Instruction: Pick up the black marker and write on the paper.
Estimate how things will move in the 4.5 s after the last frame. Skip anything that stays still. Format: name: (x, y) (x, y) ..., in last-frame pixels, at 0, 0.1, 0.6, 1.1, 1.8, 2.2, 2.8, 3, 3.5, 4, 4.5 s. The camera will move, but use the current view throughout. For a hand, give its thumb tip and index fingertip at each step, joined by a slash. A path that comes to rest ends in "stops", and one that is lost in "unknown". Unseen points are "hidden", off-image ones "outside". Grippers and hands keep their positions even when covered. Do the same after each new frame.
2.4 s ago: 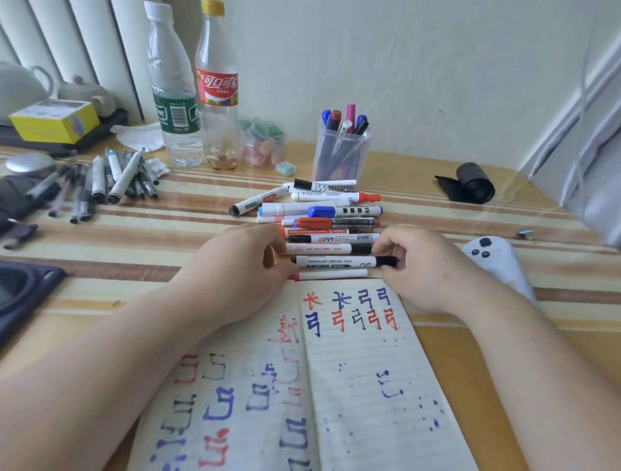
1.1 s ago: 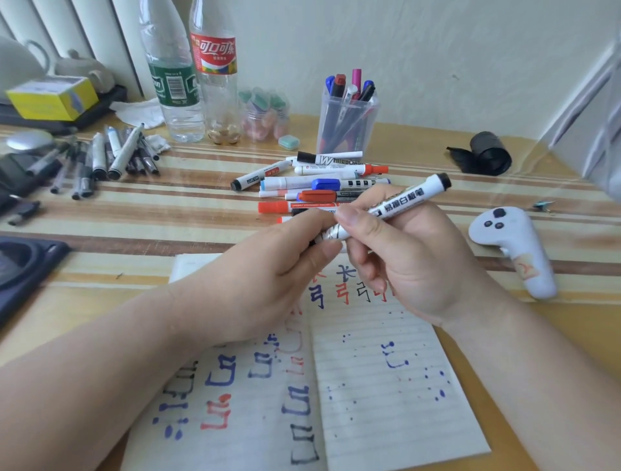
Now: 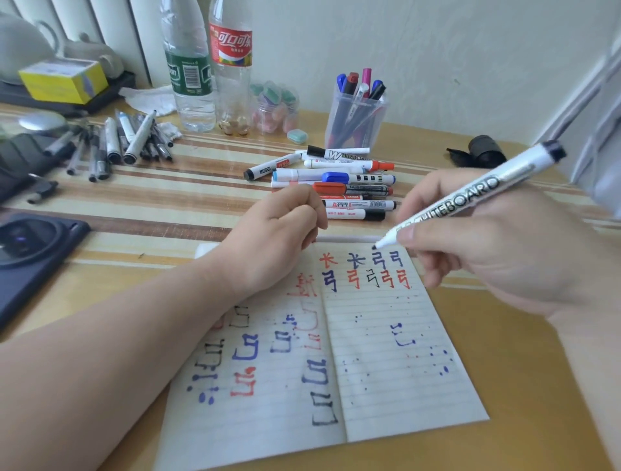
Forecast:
black whiteboard marker: (471, 196) (447, 205) (412, 248) (405, 247) (395, 248) (393, 249) (402, 245) (400, 248) (396, 252) stops
left hand: (301, 220)/(320, 230) (307, 218)/(323, 227) (335, 220)/(335, 221) (340, 222)/(339, 218) (337, 218)/(333, 216) stops
right hand: (396, 240)/(399, 231) (386, 245)/(393, 246) (360, 278)/(364, 278) (352, 280)/(358, 280) (345, 275)/(357, 284) (343, 277)/(355, 284) (354, 274)/(367, 281) (353, 282)/(364, 286) (346, 283)/(359, 289) (345, 286)/(357, 290) (349, 289)/(360, 293)

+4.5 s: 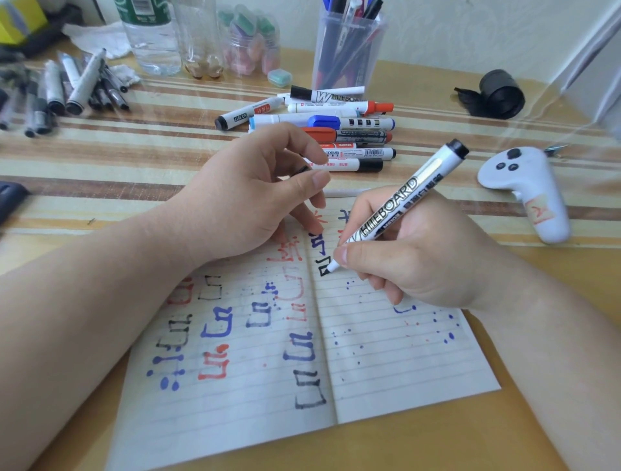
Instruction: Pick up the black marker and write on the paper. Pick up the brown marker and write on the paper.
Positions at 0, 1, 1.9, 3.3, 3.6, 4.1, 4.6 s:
black whiteboard marker: (398, 205) (428, 175) (419, 176) (375, 162) (380, 129) (372, 49) outside
black marker cap: hidden (308, 184) (319, 180) (293, 160) (295, 145) (329, 139) outside
left hand: (321, 171)/(317, 166) (337, 200)/(333, 162) (344, 193)/(345, 191) (295, 106)/(285, 161) (279, 99)/(290, 152) (287, 114)/(287, 163) (288, 135)/(291, 149)
right hand: (338, 250)/(351, 254) (357, 213)/(361, 214) (365, 189)/(356, 173) (364, 165)/(384, 158) (397, 136)/(386, 127) (372, 24)/outside outside

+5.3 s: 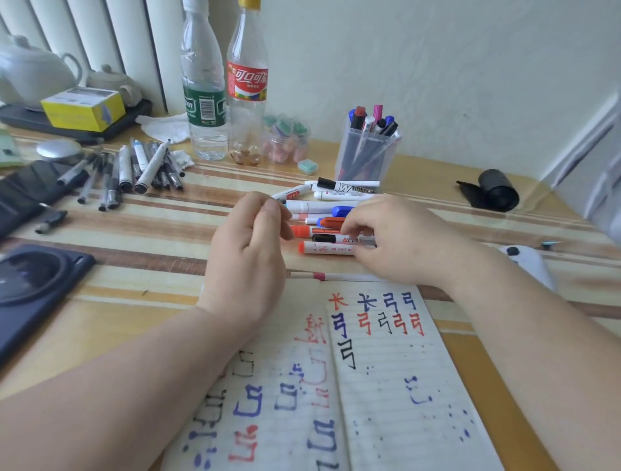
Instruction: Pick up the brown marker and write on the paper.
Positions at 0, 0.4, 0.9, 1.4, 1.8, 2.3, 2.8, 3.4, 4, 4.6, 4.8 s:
white marker with red end and brown tip: (338, 249) (363, 222) (427, 256) (429, 281) (469, 281) (511, 262) (480, 281) (435, 302) stops
black marker cap: hidden hidden hidden (345, 290) (342, 271) (338, 246) hidden hidden hidden hidden hidden
left hand: (264, 206)/(289, 225) (303, 212)/(309, 222) (385, 275)/(365, 262) (397, 296)/(357, 309) (403, 268)/(350, 315) (352, 210)/(312, 274) (354, 256)/(339, 284) (365, 270)/(347, 297) (371, 272)/(359, 301) (372, 273)/(371, 300) (373, 274)/(373, 300)
right hand: (352, 241)/(341, 239) (378, 239)/(374, 229) (409, 262)/(389, 260) (400, 270)/(402, 284) (427, 259)/(424, 288) (479, 245)/(475, 257) (419, 321)/(417, 326) (379, 326)/(394, 332) (380, 327)/(394, 330) (386, 325)/(401, 330) (387, 324)/(403, 331)

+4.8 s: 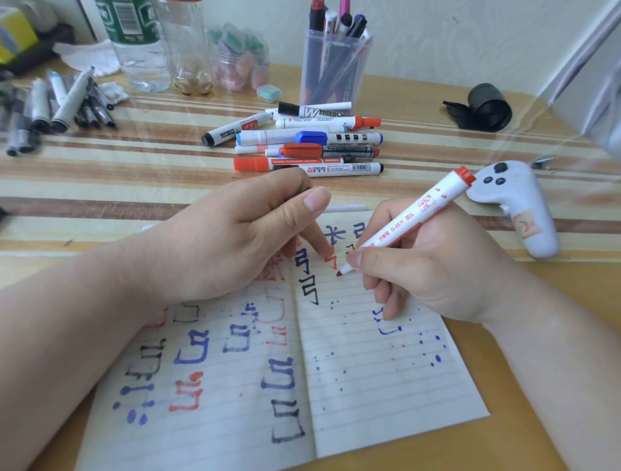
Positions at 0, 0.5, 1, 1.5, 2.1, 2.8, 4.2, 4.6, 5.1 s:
white marker with red end and brown tip: (408, 219) (402, 225) (408, 218) (403, 226) (415, 224) (404, 235) (428, 202) (455, 190) (407, 211)
black marker cap: hidden hidden hidden hidden hidden hidden (318, 222) (320, 236) (315, 226)
left hand: (327, 191)/(330, 224) (330, 191)/(328, 224) (331, 192)/(328, 226) (335, 188)/(324, 229) (337, 189)/(319, 229) (330, 194)/(327, 226) (346, 232)/(334, 234) (349, 248)/(342, 240) (349, 229)/(339, 234)
right hand: (353, 253)/(370, 260) (345, 258)/(361, 261) (354, 255)/(371, 259) (343, 264)/(360, 267) (355, 264)/(372, 268) (345, 272)/(363, 277) (364, 240)/(373, 239) (404, 209)/(384, 210) (363, 227)/(353, 218)

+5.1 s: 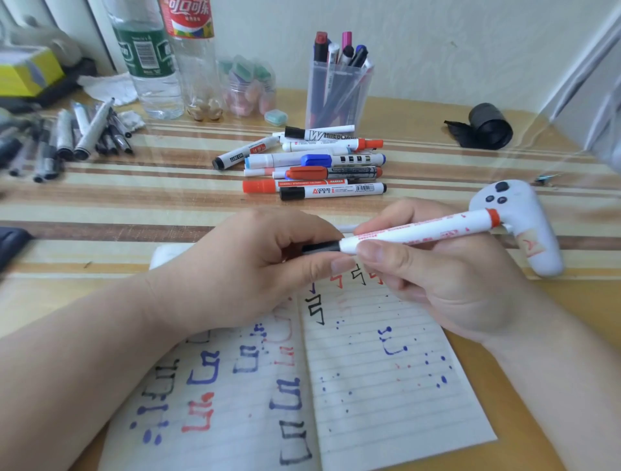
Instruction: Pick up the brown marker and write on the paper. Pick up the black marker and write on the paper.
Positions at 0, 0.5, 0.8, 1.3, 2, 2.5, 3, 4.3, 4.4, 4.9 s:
white marker with red end and brown tip: (408, 234) (367, 235) (369, 233) (367, 236) (392, 176) outside (346, 31) hidden hidden hidden
black whiteboard marker with red logo: (333, 191) (333, 191) (333, 191) (333, 191) (333, 191) (333, 191) (333, 191) (337, 198) (342, 198) (391, 178)
black marker cap: (320, 248) (300, 224) (306, 217) hidden hidden (343, 80) hidden hidden hidden hidden
left hand: (352, 252)/(343, 255) (307, 164)/(303, 231) (308, 155)/(298, 223) (308, 163)/(296, 220) (325, 158)/(309, 218) (295, 154)/(297, 209) (284, 145)/(276, 203) (295, 157)/(276, 210) (296, 158)/(277, 209) (351, 209)/(346, 208)
right hand: (365, 252)/(356, 240) (393, 204)/(385, 240) (395, 204)/(394, 239) (393, 204)/(390, 242) (379, 179)/(378, 177) outside (357, 20)/(344, 37) (358, 200)/(353, 190) (360, 203)/(353, 188) (398, 151)/(399, 169)

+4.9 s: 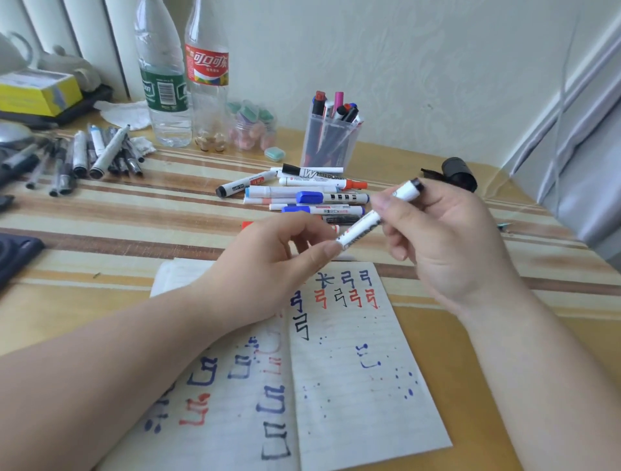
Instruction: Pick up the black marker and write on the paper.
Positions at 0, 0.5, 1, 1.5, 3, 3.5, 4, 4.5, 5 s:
black whiteboard marker with red logo: (371, 220) (388, 238) (434, 225) (453, 238) (398, 269) (396, 269) (390, 274) (392, 272) (394, 270)
black marker cap: hidden hidden (306, 258) (301, 241) (315, 245) stops
left hand: (338, 243)/(334, 241) (347, 257)/(346, 273) (316, 218)/(339, 237) (308, 242)/(319, 235) (328, 250)/(328, 232) stops
right hand: (377, 200)/(378, 214) (348, 241)/(354, 253) (397, 221)/(404, 238) (393, 267)/(372, 270) (345, 301)/(355, 304) (345, 300)/(355, 303) (331, 303)/(347, 304) (338, 302)/(353, 304) (340, 299)/(355, 304)

